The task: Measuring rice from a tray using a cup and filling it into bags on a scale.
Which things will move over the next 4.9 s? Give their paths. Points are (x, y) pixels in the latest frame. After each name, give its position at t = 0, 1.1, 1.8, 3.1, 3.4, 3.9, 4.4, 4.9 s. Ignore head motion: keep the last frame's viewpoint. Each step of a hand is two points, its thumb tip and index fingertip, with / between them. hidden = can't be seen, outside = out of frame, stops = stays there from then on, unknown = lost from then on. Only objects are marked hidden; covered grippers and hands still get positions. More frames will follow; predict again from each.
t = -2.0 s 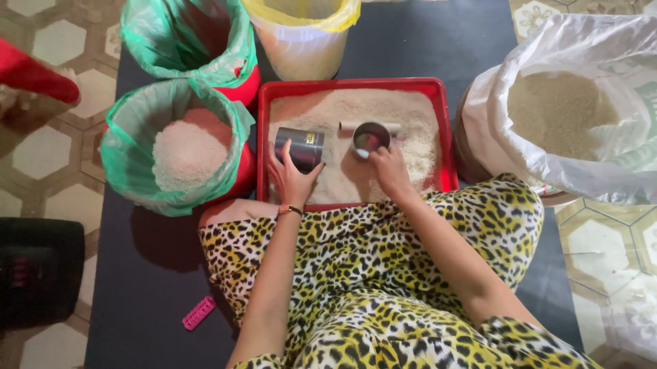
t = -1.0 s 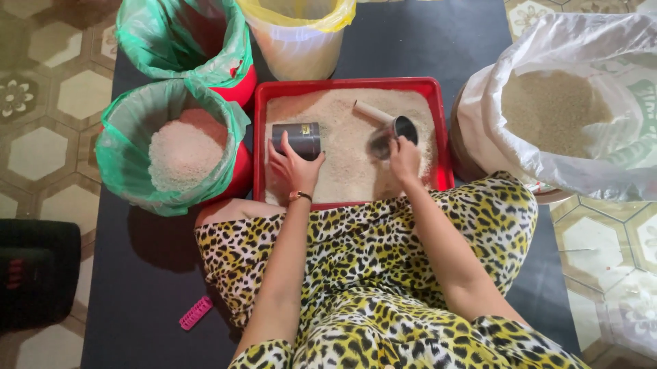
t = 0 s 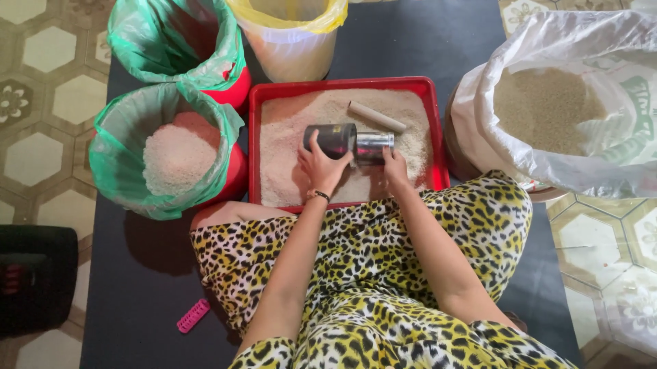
large dark metal canister with gold label: (331, 142) (298, 138) (300, 120) (281, 149) stops
small shiny steel measuring cup: (374, 148) (345, 150) (345, 150) (344, 145) (327, 146) (110, 224) (155, 181) (79, 160)
pale leveling tube: (377, 117) (377, 117) (375, 128) (378, 160) stops
left hand: (349, 153)/(317, 129) (319, 157)/(276, 135) (329, 145)/(285, 118) (354, 164)/(342, 160) (351, 159)/(319, 161) (155, 218)/(76, 222) (170, 207)/(147, 143) (115, 180)/(93, 132)
right hand: (381, 144)/(380, 149) (359, 138)/(367, 128) (385, 137)/(390, 134) (406, 160)/(422, 146) (403, 159)/(422, 145) (404, 161)/(431, 129) (407, 161)/(429, 142) (406, 162)/(426, 144)

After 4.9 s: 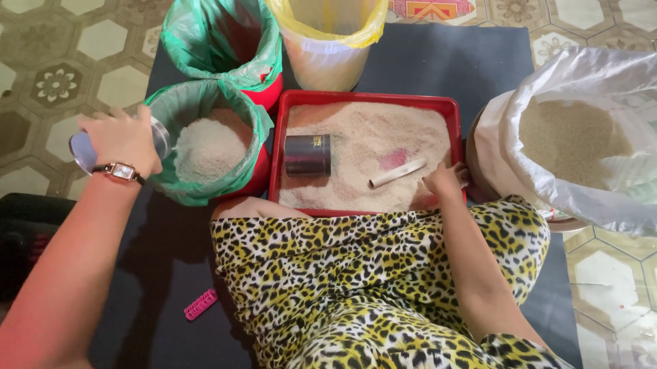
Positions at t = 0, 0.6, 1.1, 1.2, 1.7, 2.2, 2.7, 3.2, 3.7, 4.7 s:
large dark metal canister with gold label: (308, 155) (308, 155) (308, 155) (308, 155) (306, 150) (306, 145) (339, 142) (333, 145) (316, 150) (351, 116)
small shiny steel measuring cup: (120, 145) (331, 151) (379, 162) (395, 166) (384, 164) (387, 146) (391, 150) (402, 143) (366, 151) (372, 149)
pale leveling tube: (397, 173) (402, 160) (400, 124) (400, 124) (400, 124) (400, 124) (400, 124) (400, 124) (400, 124) (392, 128)
left hand: (149, 167)/(135, 119) (341, 177)/(320, 117) (381, 188)/(371, 139) (377, 184)/(371, 138) (333, 157)/(296, 137) (331, 159)/(302, 136) (360, 156)/(333, 128) (332, 148)/(306, 143) (306, 151)/(287, 159) (364, 150)/(355, 124)
right hand: (425, 177)/(447, 161) (402, 164)/(395, 157) (380, 184)/(384, 177) (390, 183)/(398, 181) (389, 186)/(390, 182) (382, 161)/(386, 160) (401, 151)/(399, 155) (400, 152)/(401, 155) (365, 170)/(366, 169) (394, 154)/(402, 144)

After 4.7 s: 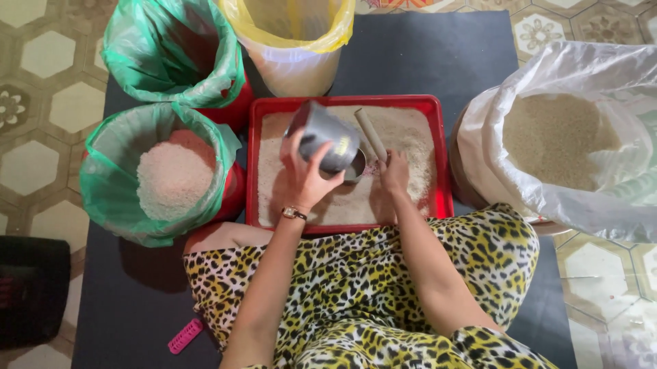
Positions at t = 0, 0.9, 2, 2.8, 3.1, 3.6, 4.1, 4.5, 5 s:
large dark metal canister with gold label: (324, 137) (279, 172) (279, 172) (279, 172) (279, 172) (279, 172) (279, 172) (279, 172) (286, 167)
small shiny steel measuring cup: (351, 166) (349, 165) (136, 244) (69, 190) (82, 173) (317, 160) (355, 191) (360, 180) (330, 200)
pale leveling tube: (373, 136) (388, 184) (386, 181) (386, 181) (386, 181) (388, 178) (398, 139) (386, 134) (386, 134)
left hand: (343, 167)/(330, 142) (344, 191)/(340, 175) (169, 225)/(104, 219) (104, 181)/(101, 151) (121, 160)/(110, 135) (326, 177)/(335, 124) (363, 207)/(346, 170) (352, 200)/(324, 168) (315, 175)/(275, 152)
right hand: (377, 162)/(385, 151) (404, 177)/(401, 164) (391, 191)/(398, 181) (389, 192)/(398, 183) (388, 189)/(397, 180) (389, 181)/(381, 173) (399, 147)/(389, 140) (377, 170)/(368, 164) (347, 206)/(337, 203)

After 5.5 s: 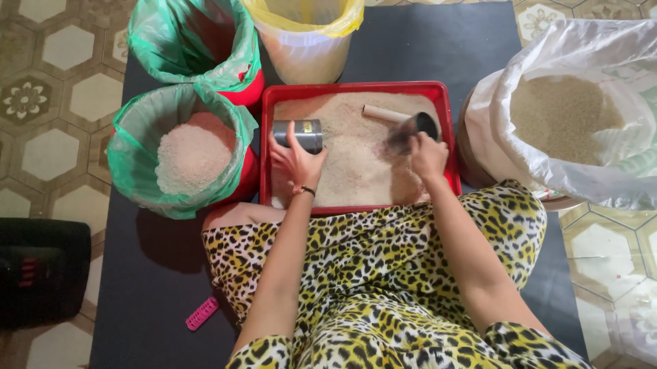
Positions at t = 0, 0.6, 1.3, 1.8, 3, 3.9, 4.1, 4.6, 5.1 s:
large dark metal canister with gold label: (298, 137) (340, 138) (316, 151) (312, 155) (331, 122) (292, 148) (293, 151) stops
small shiny steel measuring cup: (413, 134) (384, 145) (358, 147) (358, 147) (358, 147) (358, 147) (358, 147) (361, 147) (330, 153)
pale leveling tube: (392, 116) (392, 116) (392, 116) (392, 116) (389, 126) (353, 121) (350, 138) (391, 163) (388, 166)
left hand: (323, 151)/(292, 121) (354, 146)/(321, 125) (310, 157)/(290, 160) (308, 158)/(288, 162) (354, 148)/(324, 118) (318, 159)/(290, 135) (307, 155)/(289, 140) (368, 170)/(358, 149) (350, 168)/(326, 166)
right hand: (409, 138)/(414, 143) (394, 142)/(393, 147) (359, 164)/(361, 165) (389, 139)/(394, 118) (383, 148)/(391, 143) (371, 134)/(372, 122) (374, 136)/(367, 129) (403, 168)/(405, 151) (397, 179)/(403, 164)

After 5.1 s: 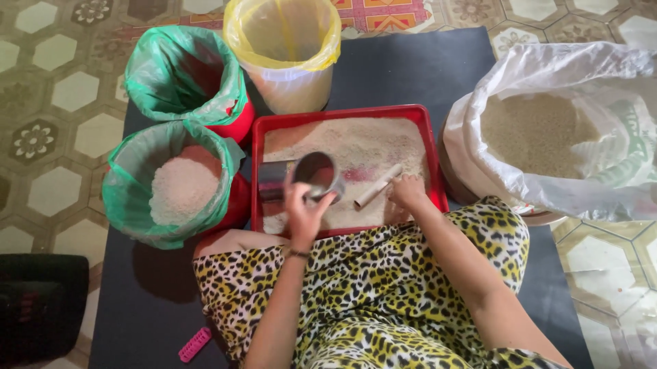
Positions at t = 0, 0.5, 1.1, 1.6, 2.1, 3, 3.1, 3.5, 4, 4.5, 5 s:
large dark metal canister with gold label: (278, 181) (278, 181) (278, 181) (278, 181) (278, 181) (278, 181) (278, 181) (279, 176) (282, 169) (287, 173) (313, 169)
small shiny steel measuring cup: (315, 177) (134, 251) (132, 246) (93, 199) (26, 193) (345, 188) (347, 185) (362, 163) (379, 163) (378, 158) (360, 173)
pale leveling tube: (378, 187) (378, 187) (378, 187) (378, 187) (376, 189) (348, 170) stops
left hand: (335, 191)/(312, 190) (151, 240)/(93, 258) (159, 243)/(109, 204) (120, 221)/(98, 158) (52, 194)/(43, 165) (356, 207)/(348, 155) (354, 202)/(344, 155) (305, 196)/(271, 170) (311, 178)/(271, 159) (314, 184)/(278, 162) (314, 182)/(286, 177)
right hand: (389, 198)/(394, 183) (390, 192)/(396, 184) (391, 189)/(395, 181) (389, 193)/(395, 180) (380, 189)/(387, 184) (348, 210)/(343, 192) (349, 202)/(350, 198) (364, 176)/(366, 174) (376, 165)/(383, 169) (374, 166)/(377, 170) (372, 173)/(375, 176)

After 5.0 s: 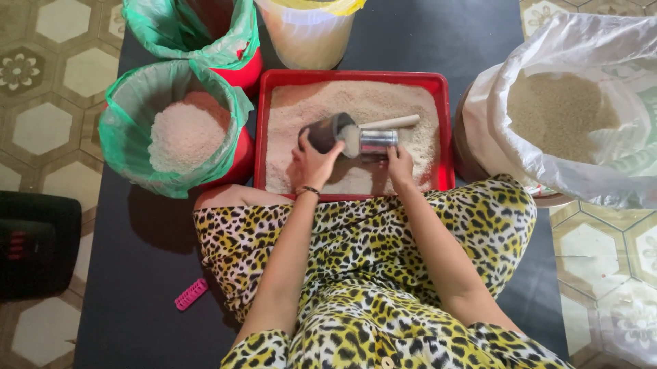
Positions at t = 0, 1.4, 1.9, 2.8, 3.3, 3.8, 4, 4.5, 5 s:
large dark metal canister with gold label: (328, 136) (321, 142) (325, 117) (346, 109) (310, 134) (294, 141) stops
small shiny steel measuring cup: (378, 145) (367, 142) (367, 142) (367, 142) (367, 142) (365, 140) (365, 136) (359, 135) (359, 141)
pale leveling tube: (389, 124) (389, 124) (389, 124) (389, 124) (412, 111) (408, 105) (398, 86) (385, 116) (393, 172)
left hand: (328, 150)/(298, 142) (319, 149)/(293, 146) (349, 144)/(311, 113) (361, 143)/(342, 113) (335, 155)/(305, 130) (359, 165)/(365, 150) (363, 150)/(365, 151) (358, 152)/(361, 152) (353, 190)/(351, 182)
right hand: (388, 146)/(390, 150) (367, 172)/(371, 166) (346, 206)/(361, 196) (366, 180)/(372, 183) (397, 145)/(392, 123) (395, 138)/(401, 131) (386, 125)/(388, 114) (375, 142)/(372, 132) (386, 181)/(388, 179)

